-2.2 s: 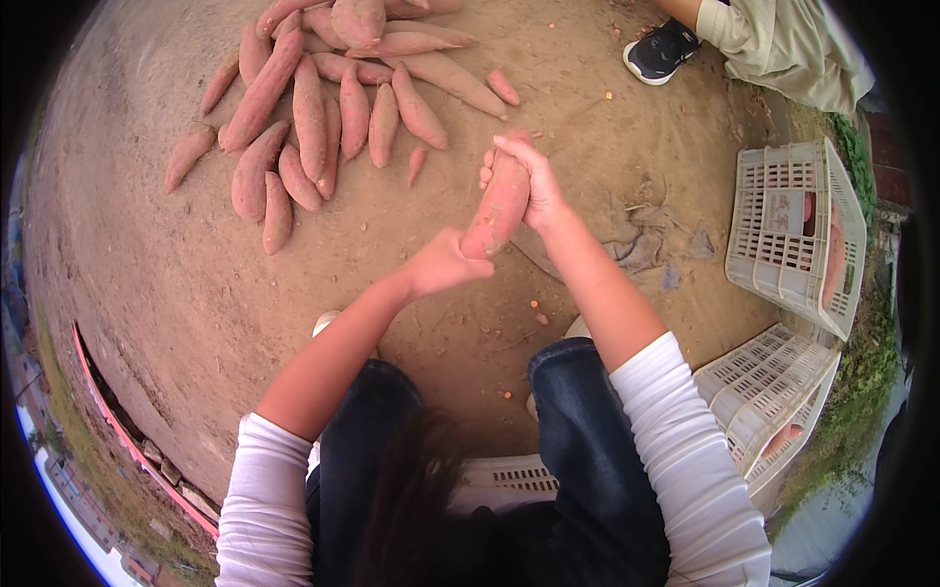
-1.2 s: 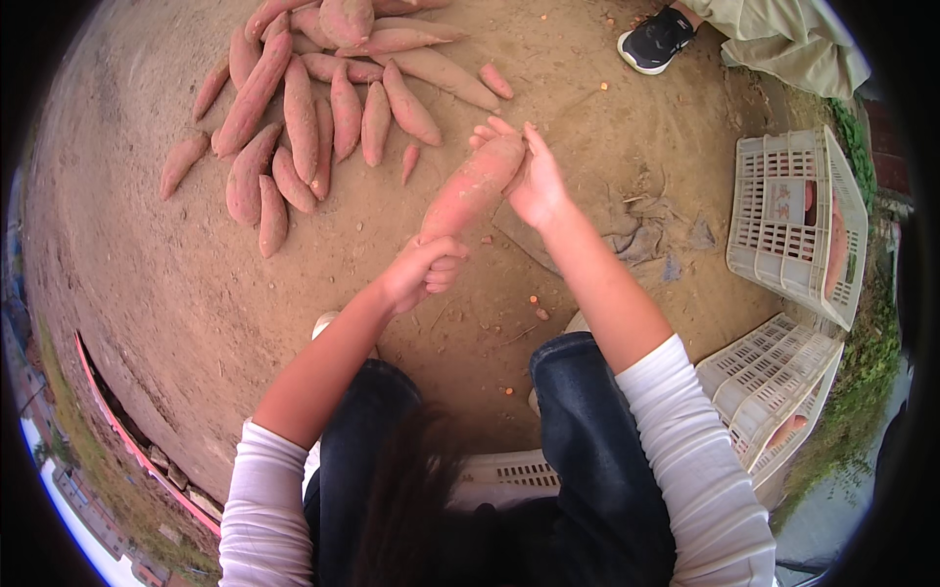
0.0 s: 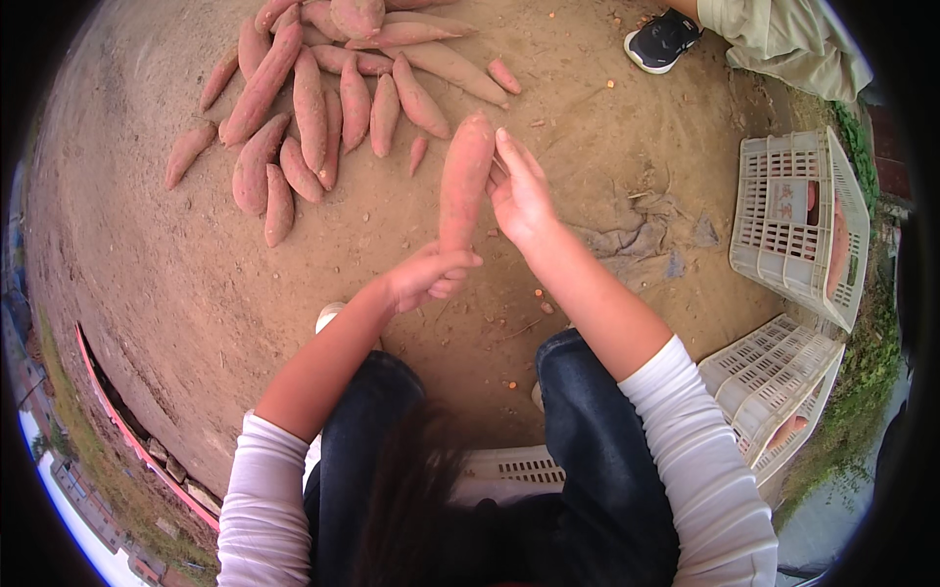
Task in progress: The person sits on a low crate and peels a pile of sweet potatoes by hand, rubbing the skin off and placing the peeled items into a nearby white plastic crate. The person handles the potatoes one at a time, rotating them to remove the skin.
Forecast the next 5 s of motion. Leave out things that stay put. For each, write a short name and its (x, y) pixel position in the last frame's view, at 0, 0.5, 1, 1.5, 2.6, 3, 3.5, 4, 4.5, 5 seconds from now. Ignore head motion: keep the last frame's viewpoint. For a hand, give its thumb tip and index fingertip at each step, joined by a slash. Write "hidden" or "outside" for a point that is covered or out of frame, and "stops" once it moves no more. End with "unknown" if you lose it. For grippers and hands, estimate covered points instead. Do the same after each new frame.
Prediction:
tapered pink sweet potato: (464, 183) (474, 186) (494, 192) (515, 229) (478, 192) (455, 192) (436, 202) (428, 203) (428, 203) (437, 223)
left hand: (478, 258)/(463, 259) (484, 273)/(463, 269) (493, 267)/(478, 265) (491, 289)/(480, 270) (469, 241)/(463, 235) (425, 230)/(412, 209) (382, 217)/(386, 201) (374, 212)/(378, 202) (375, 212)/(378, 201) (418, 224)/(420, 214)
right hand: (503, 132)/(494, 131) (507, 130)/(507, 136) (471, 167)/(483, 165) (539, 135)/(521, 148) (526, 129)/(503, 134) (511, 142)/(494, 145) (495, 171)/(491, 169) (500, 182)/(497, 170) (520, 171)/(520, 144) (468, 246)/(453, 208)

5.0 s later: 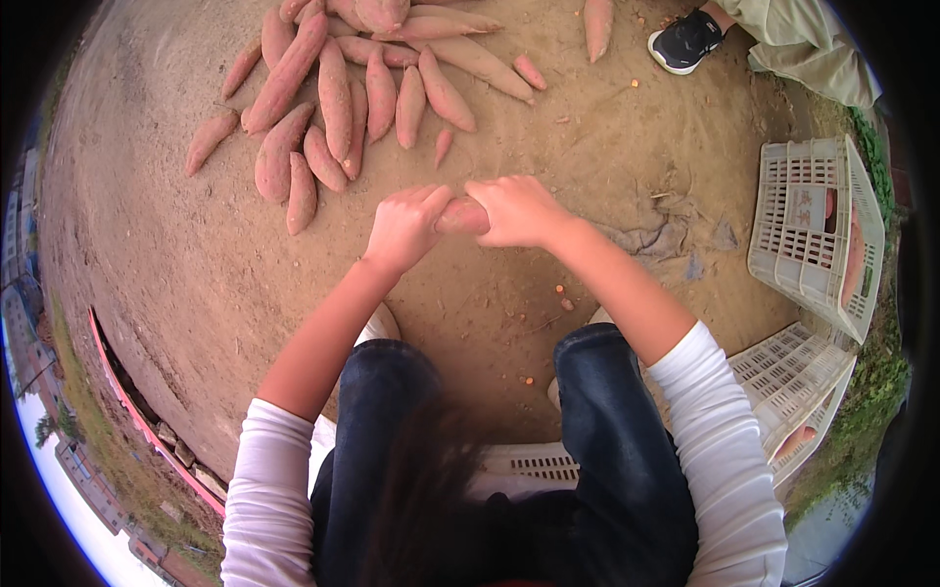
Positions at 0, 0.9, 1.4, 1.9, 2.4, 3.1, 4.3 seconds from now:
tapered pink sweet potato: (461, 216) (485, 210) (493, 197) (494, 217) (480, 207) (488, 217) (486, 213)
left hand: (442, 215)/(445, 205) (482, 246)/(473, 243) (467, 207)/(466, 186) (487, 259)/(472, 249) (467, 235)/(458, 222) stops
right hand: (491, 240)/(477, 201) (515, 191)/(511, 184) (514, 205)/(511, 184) (524, 207)/(512, 191) (510, 211)/(498, 187) (516, 215)/(513, 201) (526, 218)/(502, 191)

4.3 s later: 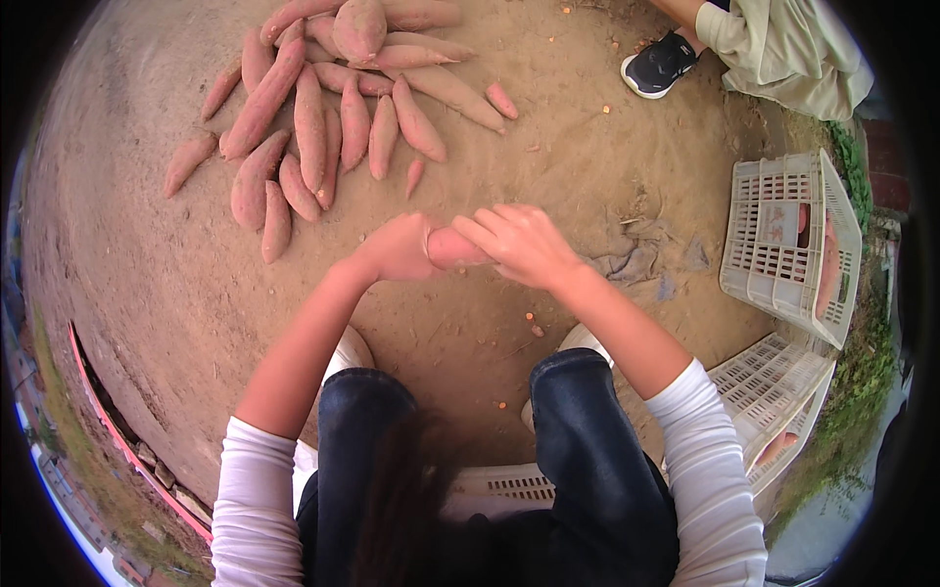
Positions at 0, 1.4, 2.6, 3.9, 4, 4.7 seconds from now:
tapered pink sweet potato: (455, 245) (511, 231) (762, 349) hidden hidden hidden
long slender sweet potato: (310, 128) (310, 128) (310, 128) (309, 124) (311, 124) (357, 179)
left hand: (436, 266)/(432, 250) (507, 283)/(472, 258) (286, 226)/(286, 237) (334, 171)/(296, 172) (335, 171)/(298, 175) (375, 228)/(378, 255)
right hand: (495, 250)/(471, 224) (500, 208)/(496, 220) (774, 350)/(765, 347) (574, 271)/(572, 264) (565, 267)/(563, 259) (480, 195)/(468, 197)

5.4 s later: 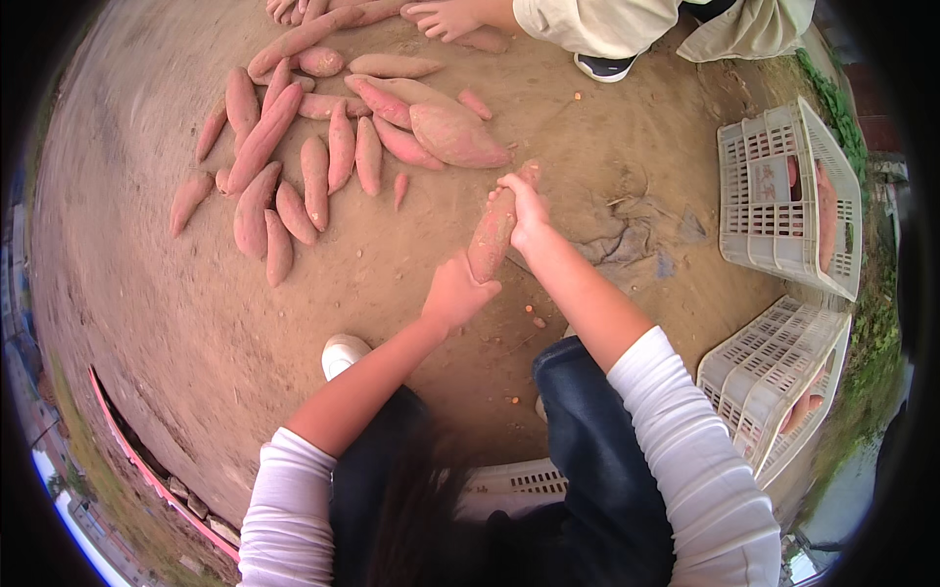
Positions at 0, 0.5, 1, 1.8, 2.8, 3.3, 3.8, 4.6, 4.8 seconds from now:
long slender sweet potato: (499, 225) (491, 205) (486, 238) (462, 201) (501, 232) (492, 163) (475, 247) (473, 238) (481, 244)
left hand: (492, 284)/(475, 266) (485, 282)/(472, 254) (444, 272)/(444, 225) (474, 271)/(462, 266) (497, 303)/(489, 300) (454, 267)/(432, 222) (448, 292)/(443, 270) (450, 289)/(440, 274) (451, 302)/(442, 297)
right hand: (499, 175)/(502, 182) (459, 202)/(463, 206) (497, 232)/(489, 224) (432, 222)/(458, 216) (506, 149)/(504, 167) (491, 202)/(506, 179) (496, 229)/(493, 225) (482, 231)/(475, 225) (513, 201)/(507, 194)

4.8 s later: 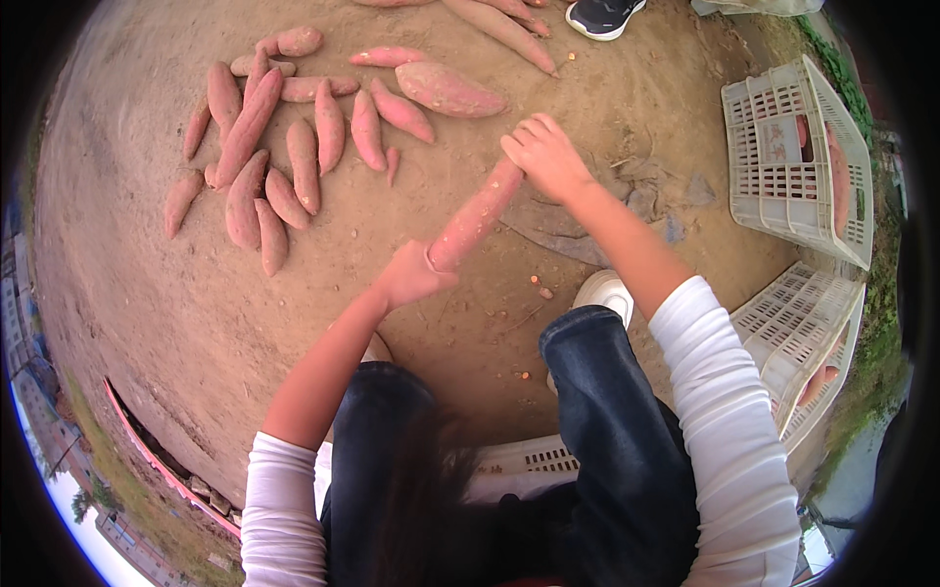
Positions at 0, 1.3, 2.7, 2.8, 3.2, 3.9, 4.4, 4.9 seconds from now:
long slender sweet potato: (477, 214) (463, 216) (412, 236) (449, 225) (427, 238) (437, 198) (594, 195) (858, 396)
left hand: (451, 277)/(442, 272) (444, 248)/(429, 230) (450, 237)/(433, 222) (456, 245)/(439, 233) (450, 257)/(444, 260) (365, 175)/(405, 173) (289, 227)/(297, 220) (293, 237)/(300, 230)
right hand: (509, 167)/(503, 160) (496, 203)/(493, 192) (471, 228)/(470, 220) (472, 221)/(470, 211) (488, 201)/(488, 195) (501, 238)/(510, 222) (613, 262)/(623, 248) (830, 393)/(836, 420)

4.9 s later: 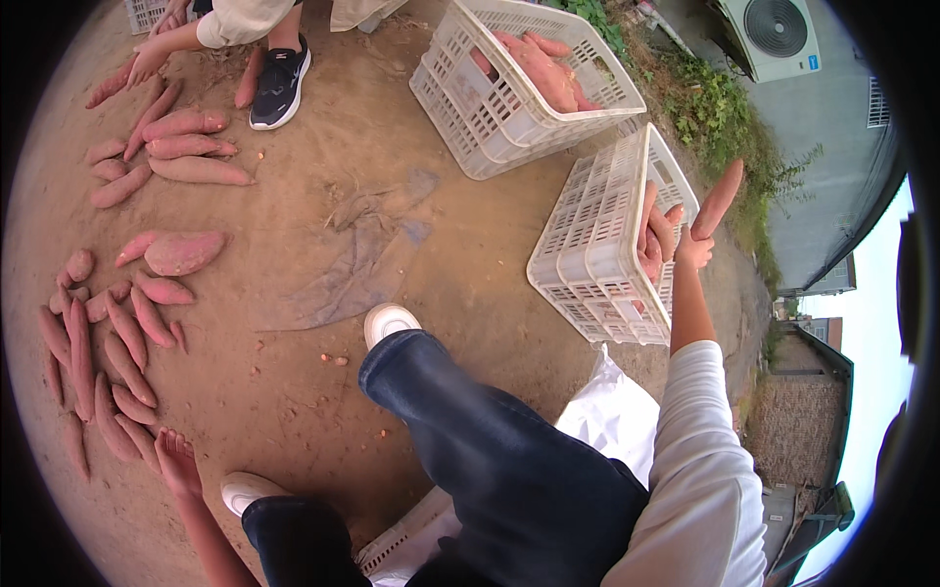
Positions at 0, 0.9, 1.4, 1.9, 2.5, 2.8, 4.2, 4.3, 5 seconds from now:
large plump sweet potato: (184, 252) (184, 252) (179, 253) (207, 321) (240, 377) (241, 379) (234, 380) (235, 378) (227, 381)
left hand: (159, 433)/(161, 425) (162, 406)/(170, 402) (167, 399)/(175, 398) (216, 376)/(236, 371) (286, 386)/(288, 386) (295, 403)/(286, 406) (285, 412)/(275, 413) (285, 412)/(275, 412) (266, 415)/(260, 423)
right hand: (683, 227)/(712, 238) (248, 263)/(230, 230) (212, 274)/(209, 225) (214, 298)/(230, 324) (269, 361)/(270, 346) (253, 389)/(230, 382) (252, 375)/(219, 350) (250, 340)/(239, 303) (228, 345)/(229, 319)

